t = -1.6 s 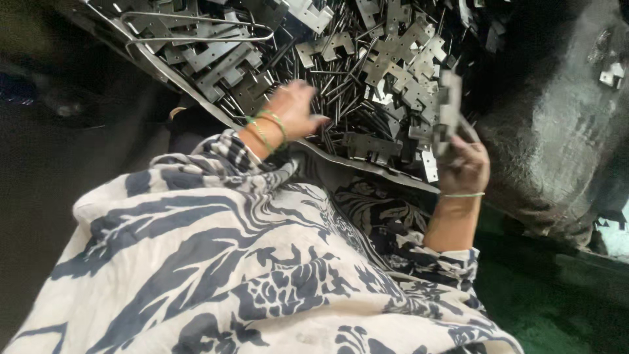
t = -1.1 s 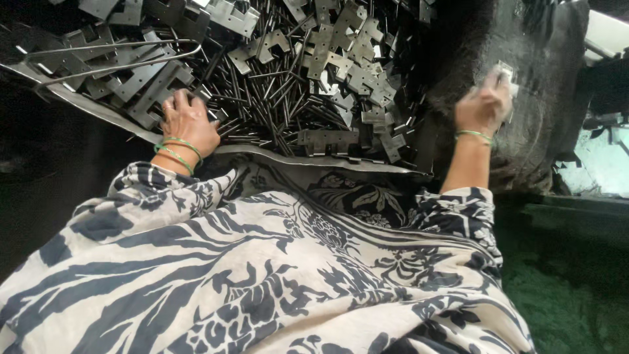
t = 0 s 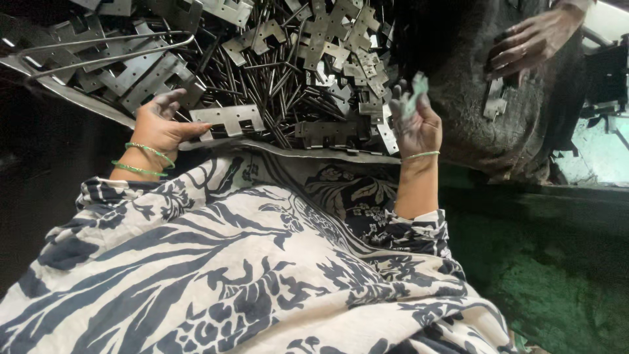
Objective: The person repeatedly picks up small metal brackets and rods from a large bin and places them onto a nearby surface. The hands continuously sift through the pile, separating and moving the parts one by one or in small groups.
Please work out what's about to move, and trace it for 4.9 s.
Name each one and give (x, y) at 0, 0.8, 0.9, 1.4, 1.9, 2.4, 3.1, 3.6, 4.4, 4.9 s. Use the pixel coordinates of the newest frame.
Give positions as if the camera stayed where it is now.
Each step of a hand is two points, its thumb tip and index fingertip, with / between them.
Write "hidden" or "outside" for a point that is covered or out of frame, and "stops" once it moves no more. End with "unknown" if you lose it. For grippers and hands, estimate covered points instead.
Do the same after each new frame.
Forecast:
notched metal hinge plate: (226, 121) (195, 96) (252, 107) (380, 50) (485, 69) (485, 74) hidden hidden hidden hidden
notched metal hinge plate: (413, 100) (376, 101) (359, 90) (380, 50) (485, 69) (485, 74) hidden hidden hidden hidden
notched metal hinge plate: hidden hidden hidden hidden hidden (209, 105) (206, 82) (265, 92) (354, 103) (500, 78)
notched metal hinge plate: hidden hidden hidden hidden hidden hidden (372, 121) (368, 107) (354, 103) (500, 78)
left hand: (201, 123)/(186, 88) (220, 101)/(227, 75) (255, 89)/(273, 65) (265, 104)/(240, 78) (231, 114)/(216, 104) (225, 95)/(231, 104) (234, 83)/(235, 58) (260, 103)/(263, 87) (237, 100)/(212, 88) (206, 93)/(190, 90)
right hand: (416, 95)/(429, 73) (380, 115)/(374, 103) (362, 117)/(356, 100) (388, 80)/(387, 60) (461, 73)/(469, 60) (365, 117)/(360, 93) (367, 139)/(372, 118) (381, 121)/(386, 102) (365, 105)/(361, 83) (488, 91)/(504, 67)

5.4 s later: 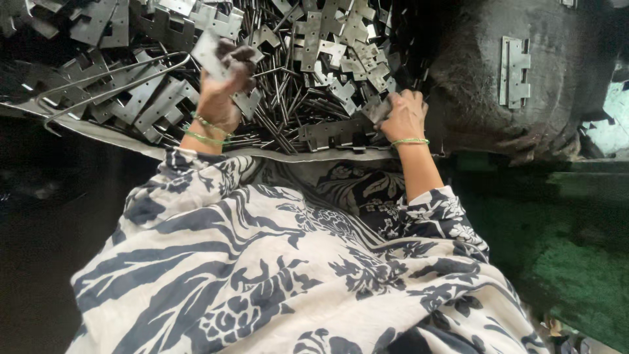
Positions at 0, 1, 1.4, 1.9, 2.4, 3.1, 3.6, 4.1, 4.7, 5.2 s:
notched metal hinge plate: (226, 74) (270, 134) (351, 128) (509, 88) (514, 101) (514, 101) hidden hidden hidden hidden
notched metal hinge plate: (379, 108) (315, 102) (351, 128) (509, 88) (514, 101) (514, 101) hidden hidden hidden hidden
notched metal hinge plate: hidden hidden hidden (177, 109) (254, 120) (175, 77) (270, 98) (296, 129) (431, 86) (519, 89)
notched metal hinge plate: hidden hidden hidden hidden hidden (384, 100) (393, 115) (343, 126) (431, 86) (519, 89)
left hand: (264, 76)/(252, 61) (286, 112)/(292, 101) (299, 131)/(296, 103) (181, 117)/(175, 112) (269, 119)/(256, 89) (225, 91)/(204, 41) (281, 93)/(289, 85) (293, 114)/(308, 106) (265, 67)/(246, 51) (264, 106)/(246, 77)
right hand: (380, 124)/(389, 100) (335, 126)/(339, 92) (365, 130)/(364, 101) (498, 95)/(515, 65) (370, 105)/(382, 81) (399, 110)/(399, 92) (399, 145)/(395, 115) (345, 134)/(339, 130) (438, 103)/(440, 80) (447, 71)/(463, 51)

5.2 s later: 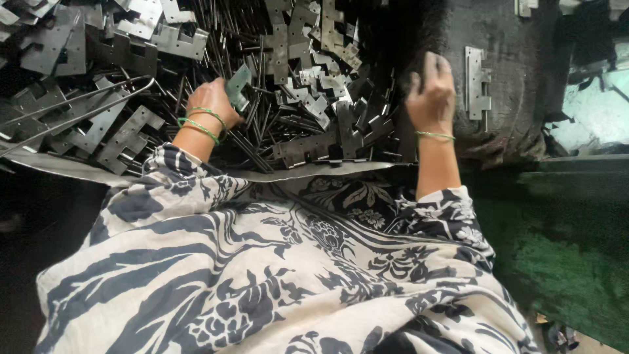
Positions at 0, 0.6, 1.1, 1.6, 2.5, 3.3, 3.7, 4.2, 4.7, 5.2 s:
notched metal hinge plate: (238, 88) (188, 100) (300, 111) (290, 137) (461, 84) (465, 21) (481, 38) hidden hidden hidden
notched metal hinge plate: hidden (351, 85) (356, 75) (299, 138) (461, 84) (465, 21) (481, 38) hidden hidden hidden
notched metal hinge plate: hidden hidden hidden hidden (177, 132) (128, 91) (253, 140) (246, 136) (244, 105) (267, 135)
notched metal hinge plate: hidden hidden hidden hidden hidden hidden (362, 109) (364, 115) (364, 97) (292, 113)
left hand: (241, 117)/(221, 90) (209, 120)/(203, 92) (302, 113)/(312, 105) (285, 108)/(298, 103) (182, 146)/(166, 124) (113, 66)/(125, 55) (254, 138)/(261, 131) (254, 141)/(261, 137) (251, 96)/(257, 95) (265, 110)/(280, 98)
right hand: (417, 76)/(430, 56) (344, 90)/(363, 67) (368, 87)/(367, 71) (315, 148)/(310, 121) (454, 107)/(463, 88) (448, 48)/(464, 17) (366, 100)/(378, 90) (380, 94)/(384, 86) (364, 97)/(372, 92) (336, 123)/(341, 121)

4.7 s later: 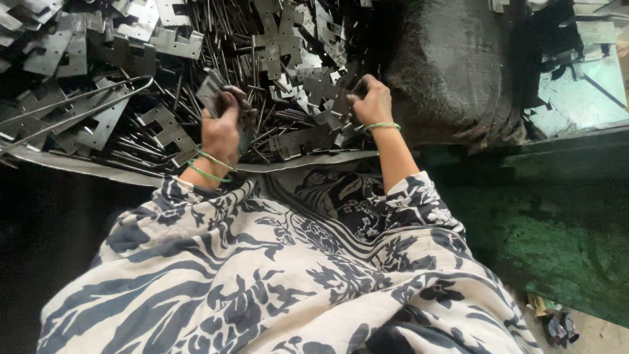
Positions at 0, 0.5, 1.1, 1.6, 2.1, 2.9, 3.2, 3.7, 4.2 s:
notched metal hinge plate: (224, 106) (249, 136) (381, 57) (454, 52) (454, 52) (454, 52) (454, 52) (454, 52) hidden
notched metal hinge plate: (349, 93) (274, 113) (381, 57) (454, 52) (454, 52) (454, 52) (454, 52) (454, 52) hidden
notched metal hinge plate: (167, 133) (167, 133) (155, 127) (162, 120) (126, 93) (237, 137) (230, 117) (357, 102) (473, 27)
notched metal hinge plate: hidden hidden hidden hidden (331, 98) (309, 90) (262, 96) (352, 104) (470, 27)
long bent wire hook: (74, 108) (74, 108) (74, 108) (74, 108) (74, 108) (74, 108) (74, 108) (80, 106) (61, 61)
left hand: (234, 95)/(241, 94) (249, 109)/(265, 96) (213, 161)/(185, 132) (173, 113)/(171, 113) (113, 55)/(121, 54) (241, 110)/(255, 100) (264, 120)/(270, 114) (106, 127)/(71, 97) (149, 101)/(159, 98)
right hand: (350, 93)/(357, 87) (322, 120)/(327, 118) (405, 76)/(406, 63) (407, 72)/(426, 40) (345, 100)/(342, 75) (309, 104)/(309, 55) (287, 127)/(274, 92) (368, 115)/(365, 91) (461, 48)/(477, 5)

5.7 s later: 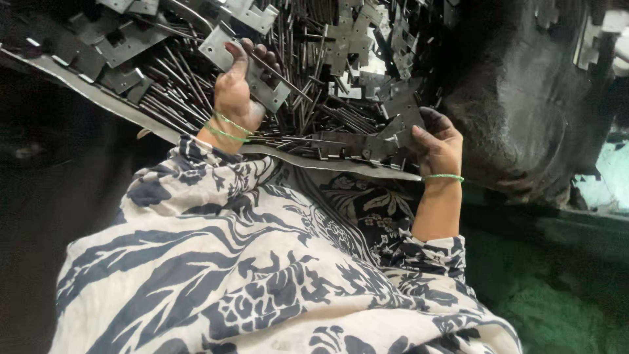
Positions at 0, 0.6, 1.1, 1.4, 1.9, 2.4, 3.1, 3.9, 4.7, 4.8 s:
notched metal hinge plate: (246, 69) (318, 100) (432, 107) (537, 101) (522, 112) (522, 112) hidden hidden hidden hidden
notched metal hinge plate: (405, 126) (318, 100) (432, 107) (537, 101) (522, 112) (522, 112) hidden hidden hidden hidden
notched metal hinge plate: hidden hidden hidden (190, 74) (246, 66) (287, 137) (306, 106) (306, 124) (592, 73) (540, 93)
notched metal hinge plate: hidden hidden hidden hidden hidden (398, 132) (437, 93) (335, 99) (592, 73) (540, 93)
left hand: (240, 48)/(258, 50) (307, 105)/(296, 66) (165, 82)/(136, 44) (179, 85)/(171, 76) (170, 20)/(209, 12) (273, 141)/(278, 139) (290, 117)/(288, 113) (305, 103)/(323, 90) (149, 68)/(142, 71) (151, 71)/(145, 66)
right hand: (413, 131)/(421, 114) (337, 122)/(332, 89) (437, 132)/(445, 110) (526, 114)/(555, 86) (389, 155)/(379, 135) (392, 150)/(382, 143) (407, 99)/(412, 85) (336, 120)/(347, 67) (533, 108)/(553, 82) (531, 117)/(549, 87)

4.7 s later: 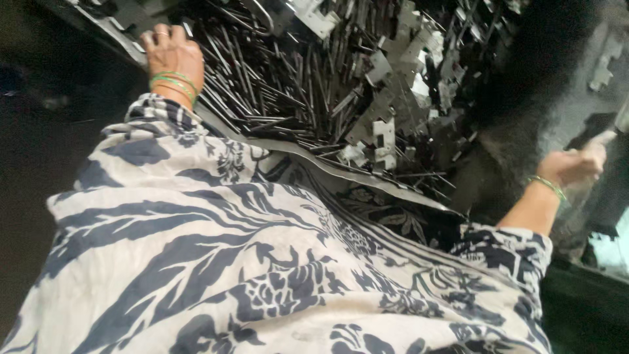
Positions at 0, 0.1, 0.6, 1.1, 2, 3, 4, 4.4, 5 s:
notched metal hinge plate: (619, 123) (565, 134) (551, 139) (551, 139) (551, 139) hidden hidden hidden hidden
notched metal hinge plate: (619, 123) (565, 134) (551, 139) (551, 139) (551, 139) hidden hidden hidden hidden
notched metal hinge plate: hidden hidden (313, 103) (344, 92) (314, 98) (341, 117) (546, 129) (528, 145) (528, 145)
notched metal hinge plate: hidden hidden hidden (416, 135) (424, 142) (348, 111) (546, 129) (528, 145) (528, 145)
notched metal hinge plate: hidden hidden hidden hidden hidden hidden (264, 54) (158, 22) (222, 44)
long bent wire hook: (237, 5) (237, 5) (237, 5) (237, 5) (237, 5) (237, 5) (237, 5) (237, 5) outside
left hand: (191, 49)/(183, 51) (194, 53)/(188, 46) (279, 88)/(272, 63) (303, 106)/(321, 74) (301, 101)/(311, 99) (359, 115)/(352, 90) (244, 36)/(243, 34) (174, 44)/outside (231, 55)/(213, 14)
right hand: (552, 149)/(576, 127) (549, 157)/(571, 131) (372, 150)/(397, 126) (424, 151)/(426, 138) (424, 145)/(420, 141) (366, 132)/(374, 101) (504, 127)/(529, 111) (378, 102)/(379, 72) (273, 33)/(279, 2)

